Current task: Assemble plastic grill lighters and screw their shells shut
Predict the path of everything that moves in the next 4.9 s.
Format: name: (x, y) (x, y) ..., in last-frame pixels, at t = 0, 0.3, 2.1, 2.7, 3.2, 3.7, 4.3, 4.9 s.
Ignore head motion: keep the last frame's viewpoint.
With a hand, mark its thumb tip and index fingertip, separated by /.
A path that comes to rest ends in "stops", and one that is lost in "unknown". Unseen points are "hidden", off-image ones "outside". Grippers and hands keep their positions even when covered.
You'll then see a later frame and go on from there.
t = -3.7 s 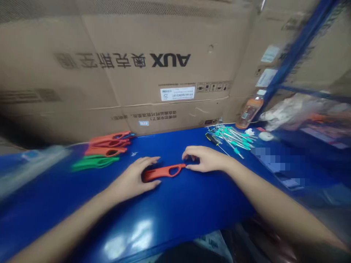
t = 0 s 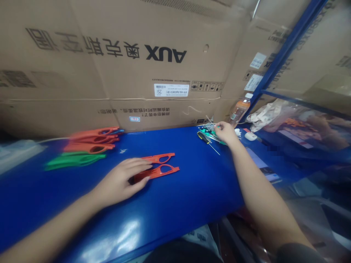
left hand: (147, 179)/(153, 168) (166, 169)/(174, 163) unknown
right hand: (210, 129)/(213, 127) (211, 129)/(214, 127) (212, 122)/(215, 120) (215, 125)/(215, 124) (217, 123)/(216, 121) (217, 118)/(214, 123) stops

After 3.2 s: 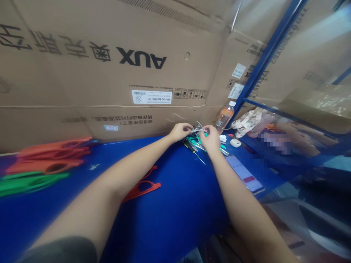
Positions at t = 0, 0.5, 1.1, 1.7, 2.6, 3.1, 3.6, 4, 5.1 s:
metal lighter tube with wires and teal fitting: (200, 131) (199, 130) (202, 131) (200, 130) (201, 131) (201, 131) (199, 131) (194, 133) (151, 164)
right hand: (203, 131)/(202, 130) (202, 127)/(200, 132) (205, 126)/(204, 132) (203, 127)/(202, 132) (203, 128)/(202, 133) (204, 127)/(203, 133) (200, 128)/(200, 134) (196, 131)/(196, 135) (154, 168)/(155, 165)

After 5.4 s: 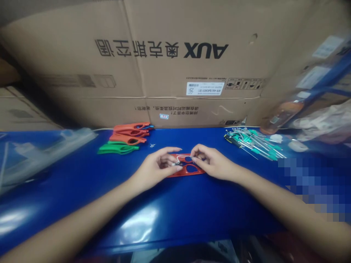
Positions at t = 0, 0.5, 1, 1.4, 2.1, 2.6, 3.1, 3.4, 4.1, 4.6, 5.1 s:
metal lighter tube with wires and teal fitting: (189, 156) (196, 160) (209, 171) (211, 170) (200, 165) (201, 166) (210, 166) (208, 168) (208, 166) (209, 166) (210, 172)
left hand: (181, 168)/(181, 152) (181, 182)/(182, 173) (180, 175)/(183, 169) (181, 175)/(185, 166) (180, 174)/(187, 171) (180, 159)/(178, 160) (186, 165)/(185, 166) (181, 168)/(185, 167) (180, 170)/(184, 168) (180, 169)/(183, 166) (183, 172)/(185, 170)
right hand: (192, 160)/(193, 160) (197, 161)/(194, 161) (196, 160)/(195, 162) (197, 159)/(196, 160) (196, 166)/(196, 161) (199, 169)/(197, 170) (205, 170)/(207, 169) (205, 170)/(200, 172) (205, 168)/(202, 170) (206, 168)/(203, 169) (208, 173)/(208, 175)

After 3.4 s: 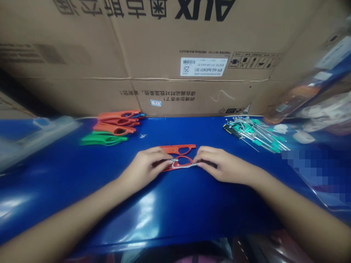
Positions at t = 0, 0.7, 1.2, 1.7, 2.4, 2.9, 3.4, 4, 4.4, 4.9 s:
metal lighter tube with wires and teal fitting: (202, 163) (202, 160) (203, 160) (204, 167) (203, 167) (199, 166) (196, 168) (199, 168) stops
left hand: (171, 162)/(176, 161) (171, 164)/(175, 162) (171, 163)/(175, 160) (174, 166)/(177, 164) (174, 166)/(176, 164) (175, 167)/(177, 165) (171, 173)/(177, 163) (172, 171)/(184, 163) (173, 172)/(184, 167) (174, 170)/(182, 164)
right hand: (199, 164)/(193, 167) (199, 162)/(196, 164) (200, 162)/(197, 163) (202, 168)/(202, 170) (200, 169)/(195, 165) (195, 166)/(194, 165) (192, 171)/(189, 170) (193, 171)/(192, 171) (192, 170)/(187, 170) (193, 170)/(188, 168)

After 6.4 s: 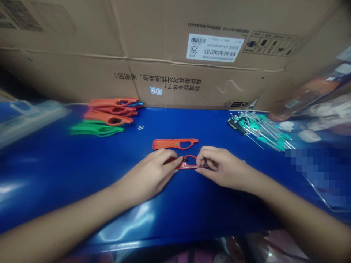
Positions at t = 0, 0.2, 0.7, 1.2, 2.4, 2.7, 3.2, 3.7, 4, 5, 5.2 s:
metal lighter tube with wires and teal fitting: (205, 165) (196, 167) (203, 164) (206, 163) (218, 163) (218, 166) (217, 163) (218, 164) (217, 165) (212, 163) (200, 163)
teal plastic trigger: hidden hidden hidden hidden hidden hidden hidden hidden (253, 117) (202, 140) (192, 155)
left hand: (177, 170)/(185, 162) (177, 170)/(186, 161) (176, 170)/(188, 169) (175, 171)/(190, 166) (173, 168)/(186, 165) (170, 169)/(184, 165) (172, 167)/(186, 163) (172, 167)/(186, 165) (171, 168)/(186, 165) (173, 166)/(181, 159) (173, 167)/(180, 161)
right hand: (199, 170)/(201, 170) (199, 179)/(201, 179) (197, 167)/(196, 169) (198, 163)/(197, 166) (245, 123)/(243, 123) (245, 125)/(244, 126) (247, 121)/(247, 124) (247, 123)/(244, 119) (252, 121)/(248, 118) (207, 145)/(209, 148) (200, 158)/(203, 162)

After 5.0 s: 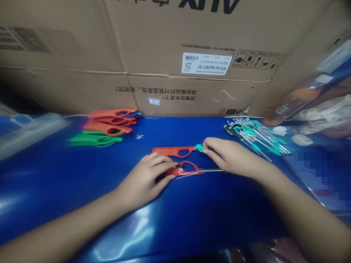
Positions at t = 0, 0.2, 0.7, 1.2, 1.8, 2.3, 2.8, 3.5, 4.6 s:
metal lighter tube with wires and teal fitting: (211, 170) (199, 171) (235, 165) (230, 162) (231, 163) (227, 161) (223, 159) stops
teal plastic trigger: (200, 148) (191, 162) (184, 169) (183, 169) (183, 170) (182, 171) (180, 175) stops
left hand: (172, 175)/(179, 167) (172, 176)/(179, 170) (174, 177)/(180, 172) (173, 178)/(180, 170) (173, 178)/(180, 168) (174, 177)/(182, 166) (177, 181)/(181, 171) (177, 177)/(176, 176) (176, 177)/(175, 174)
right hand: (204, 152)/(207, 155) (199, 166)/(201, 169) (192, 172)/(194, 175) (192, 171)/(195, 177) (191, 173)/(193, 176) (190, 177)/(191, 176) (187, 180)/(186, 172) (185, 180)/(178, 166) (186, 177)/(177, 170)

